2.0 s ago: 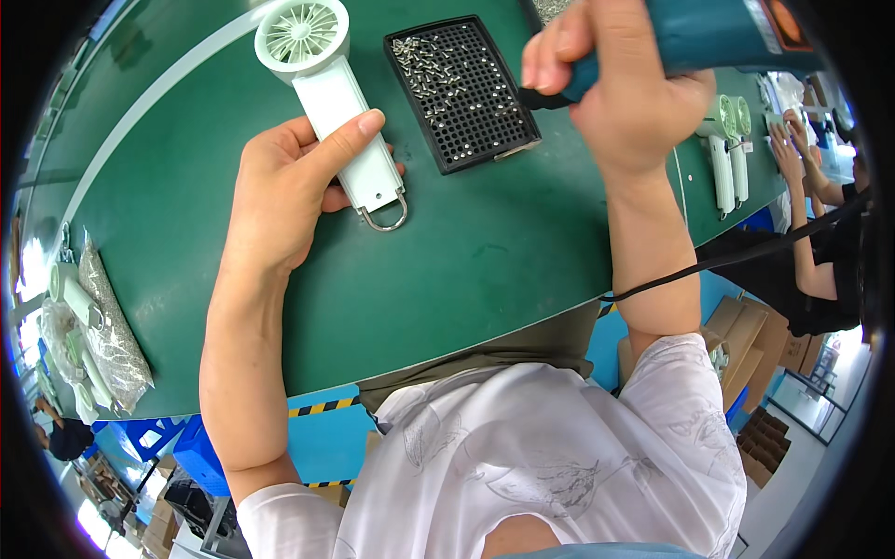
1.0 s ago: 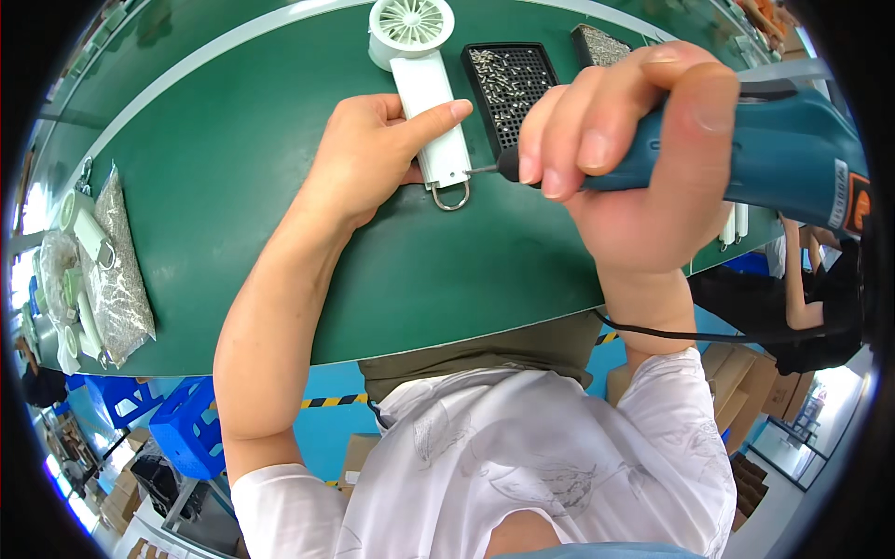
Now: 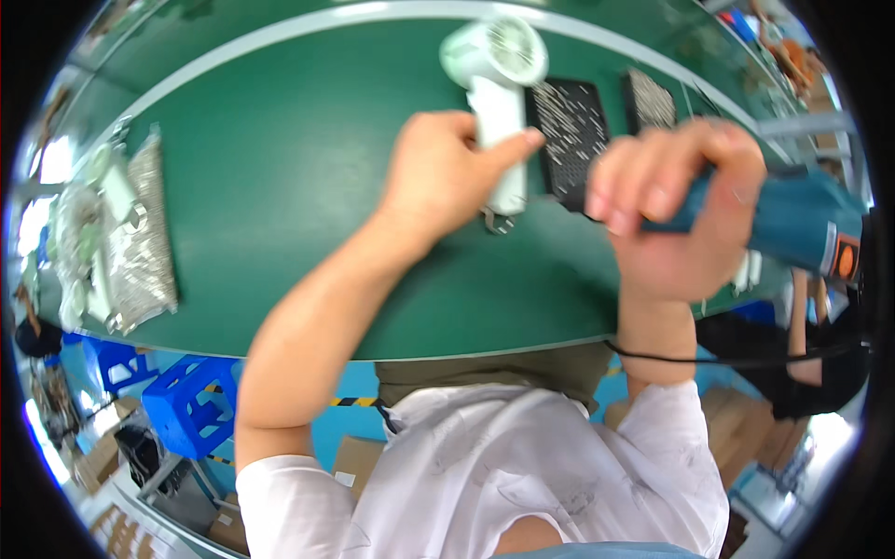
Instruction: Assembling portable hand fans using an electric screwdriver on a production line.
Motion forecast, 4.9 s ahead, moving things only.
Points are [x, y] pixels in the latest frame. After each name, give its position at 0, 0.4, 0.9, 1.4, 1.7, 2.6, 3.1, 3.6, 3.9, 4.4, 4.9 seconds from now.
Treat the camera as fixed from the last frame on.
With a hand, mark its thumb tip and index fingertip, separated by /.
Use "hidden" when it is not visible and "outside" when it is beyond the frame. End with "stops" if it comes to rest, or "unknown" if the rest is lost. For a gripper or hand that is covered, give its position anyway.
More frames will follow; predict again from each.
teal electric screwdriver: [720, 212] [752, 220] [758, 208] [765, 228] [773, 238] [767, 229] [749, 258] [742, 260] [728, 247] [717, 249] [794, 237]
mint green hand fan: [499, 115] [504, 126] [521, 117] [521, 117] [521, 117] [521, 117] [503, 127] [507, 129] [509, 129] [511, 127] [493, 124]
left hand: [534, 144]/[496, 154] [537, 159]/[490, 161] [509, 170]/[484, 114] [535, 189]/[539, 177] [544, 188]/[552, 173] [488, 140]/[462, 118] [532, 157]/[483, 154] [540, 155]/[506, 156] [543, 154]/[509, 155] [542, 155]/[509, 156] [515, 165]/[468, 150]
right hand: [758, 177]/[706, 124] [793, 198]/[767, 149] [791, 182]/[756, 130] [806, 215]/[769, 157] [815, 229]/[795, 186] [805, 213]/[781, 158] [769, 237]/[739, 187] [732, 232]/[701, 178] [702, 212]/[682, 164] [611, 199]/[626, 192] [765, 170]/[746, 147]

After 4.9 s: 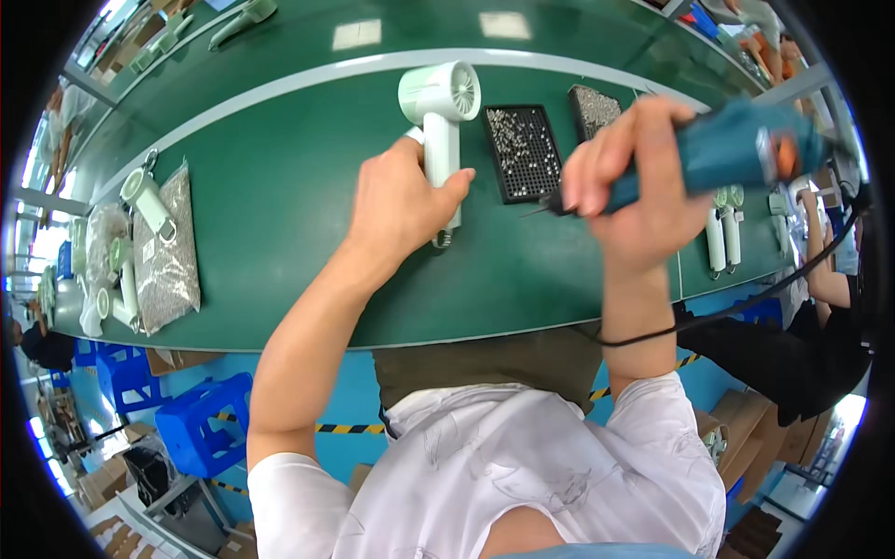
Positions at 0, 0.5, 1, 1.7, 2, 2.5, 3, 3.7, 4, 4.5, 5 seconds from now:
teal electric screwdriver: [685, 161] [519, 150] [539, 203] [500, 132] [675, 137] [655, 114] [642, 118] [641, 119] [649, 110] [691, 107] [624, 130]
mint green hand fan: [442, 144] [446, 223] [486, 252] [485, 248] [498, 252] [512, 234] [511, 230] [511, 231] [510, 233] [504, 240] [506, 242]
left hand: [469, 176]/[433, 170] [450, 255]/[418, 252] [442, 239]/[405, 219] [435, 228]/[445, 152] [467, 234]/[480, 170] [478, 237]/[493, 171] [478, 238]/[494, 169] [478, 236]/[495, 168] [480, 231]/[498, 168] [480, 226]/[500, 168] [488, 225]/[509, 166]
right hand: [633, 114]/[614, 103] [483, 162]/[506, 159] [501, 166]/[508, 188] [476, 171]/[496, 187] [663, 69]/[654, 88] [688, 52]/[677, 68] [669, 52]/[659, 70] [662, 53]/[654, 73] [666, 52]/[660, 65] [707, 52]/[682, 54] [666, 51]/[613, 41]

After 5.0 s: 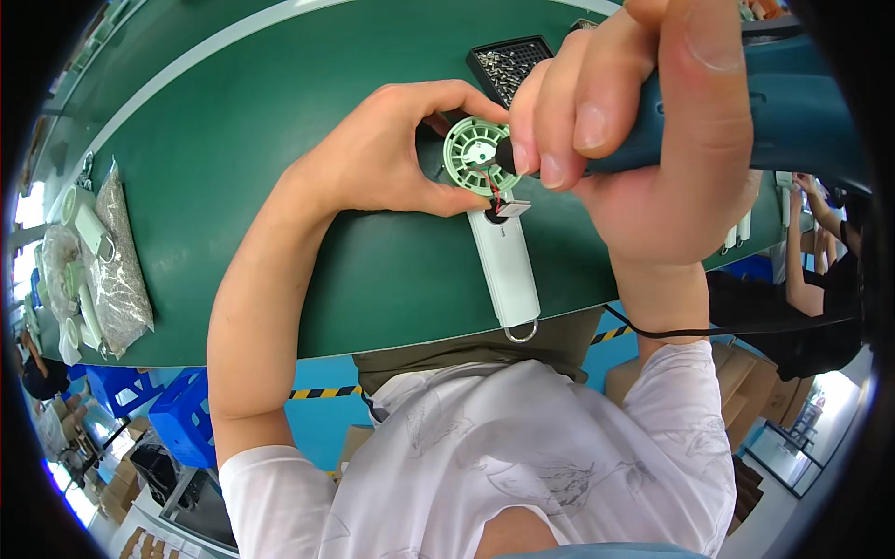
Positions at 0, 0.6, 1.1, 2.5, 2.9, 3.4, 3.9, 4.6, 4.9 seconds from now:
teal electric screwdriver: [713, 119] [688, 122] [660, 84] [668, 96] [671, 95] [707, 130] [735, 151] [725, 149] [724, 151]
left hand: [472, 202]/[499, 122] [476, 203]/[502, 125] [477, 202]/[502, 122] [477, 200]/[504, 126] [480, 201]/[503, 125] [481, 210]/[506, 123] [482, 181]/[485, 153] [481, 177]/[491, 160] [476, 197]/[506, 126]

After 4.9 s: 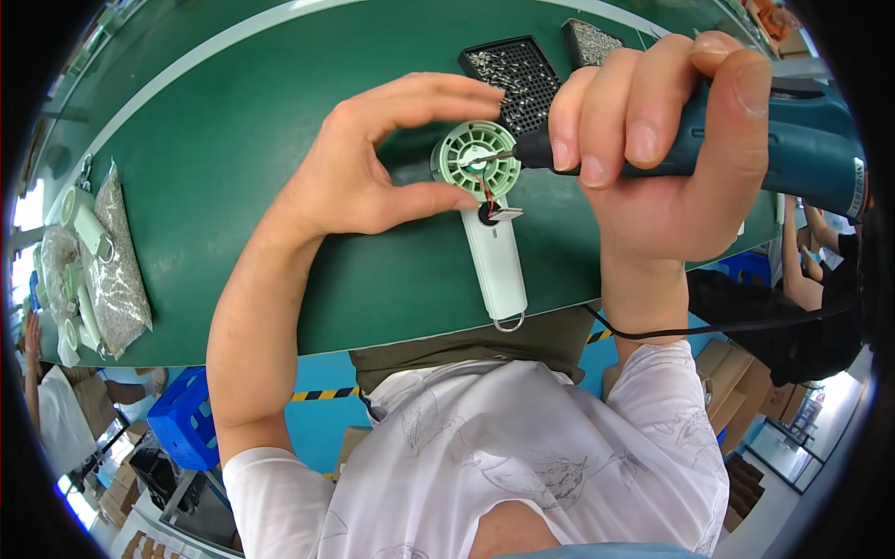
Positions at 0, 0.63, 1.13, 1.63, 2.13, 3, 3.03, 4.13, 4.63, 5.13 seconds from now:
teal electric screwdriver: [706, 137] [685, 117] [673, 90] [552, 37] [807, 109] [713, 91] [713, 90] [719, 109] [703, 98] [617, 29]
mint green hand fan: [489, 228] [490, 225] [494, 225] [498, 260] [485, 222] [477, 225] [476, 225] [508, 229] [510, 228] [519, 227]
left hand: [469, 193]/[497, 123] [457, 206]/[489, 115] [464, 200]/[488, 119] [451, 181]/[461, 81] [450, 208]/[478, 122] [444, 218]/[469, 124] [445, 218]/[469, 124] [479, 209]/[498, 129] [483, 207]/[501, 131] [494, 211]/[504, 130]
right hand: [767, 112]/[693, 46] [661, 72]/[591, 37] [529, 69]/[503, 43] [378, 135]/[400, 56] [786, 51]/[760, 45] [729, 41]/[716, 60] [729, 41]/[715, 60] [751, 74]/[695, 15] [687, 42]/[637, 22] [524, 9]/[517, 15]

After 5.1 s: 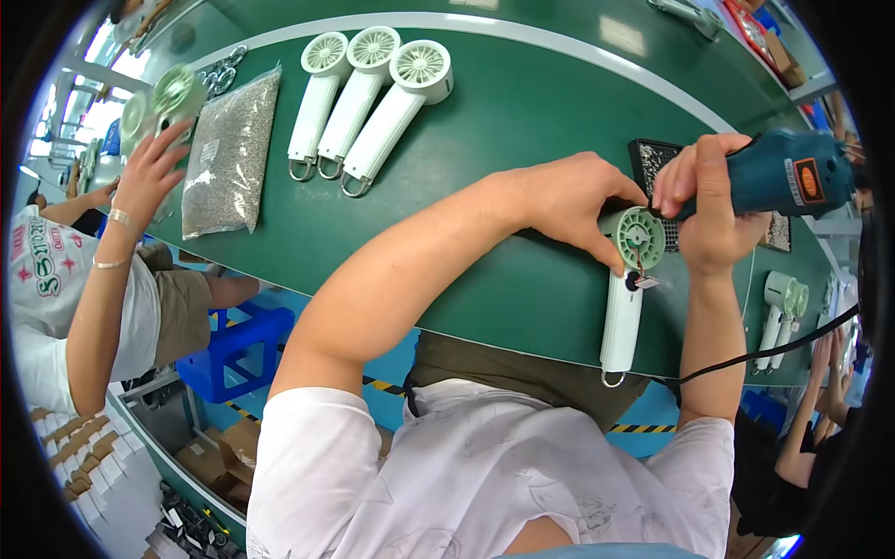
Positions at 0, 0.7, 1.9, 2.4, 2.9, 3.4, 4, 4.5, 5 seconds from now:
teal electric screwdriver: [755, 179] [826, 259] [802, 226] [804, 281] [792, 273] [793, 270] [780, 245] [760, 251] [759, 240]
left hand: [615, 271]/[641, 211] [598, 272]/[644, 212] [597, 268]/[643, 208] stops
right hand: [709, 142]/[704, 143] [830, 227]/[824, 219] [807, 183]/[798, 189] [842, 277]/[828, 233] [820, 258]/[799, 211] [821, 248]/[800, 207] [760, 206]/[744, 201] [727, 212]/[730, 215] [720, 206]/[723, 204]

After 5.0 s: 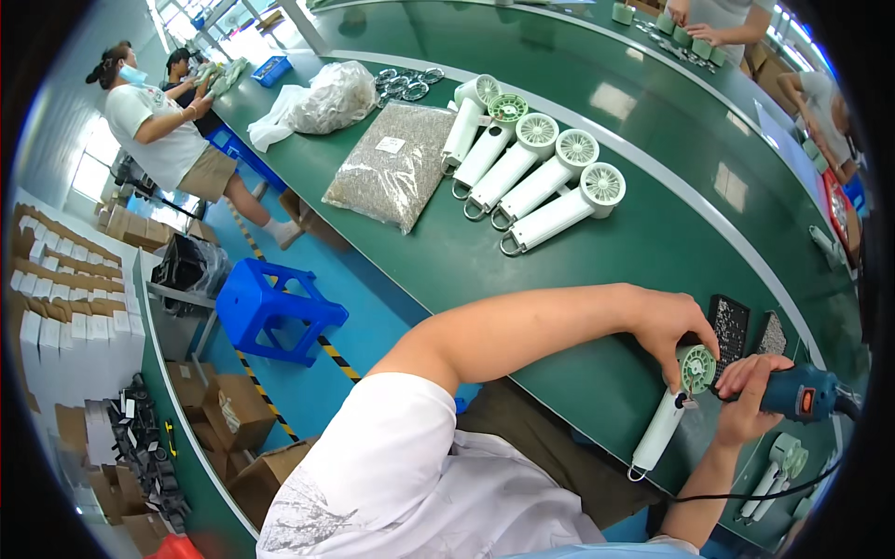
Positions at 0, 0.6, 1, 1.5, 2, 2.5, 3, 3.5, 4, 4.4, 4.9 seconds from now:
teal electric screwdriver: [780, 391] hidden hidden outside outside [794, 479] [808, 405] [804, 392] [805, 386] [803, 371] [807, 367]
mint green hand fan: [673, 408] [672, 403] [747, 467] [762, 480] [764, 465] stops
mint green hand fan: [566, 210] [566, 210] [566, 210] [566, 210] [586, 194] [645, 222] [691, 283] [686, 289] [686, 291] [689, 293] [695, 303]
left hand: [671, 390]/[712, 359] [668, 381]/[712, 345] [749, 451]/[778, 416] [762, 460]/[778, 433] [578, 202]/[556, 177] [636, 242]/[615, 246] [700, 307]/[700, 290] [691, 309]/[692, 299] [696, 311]/[693, 300] [702, 312]/[699, 300] [702, 318]/[699, 310]

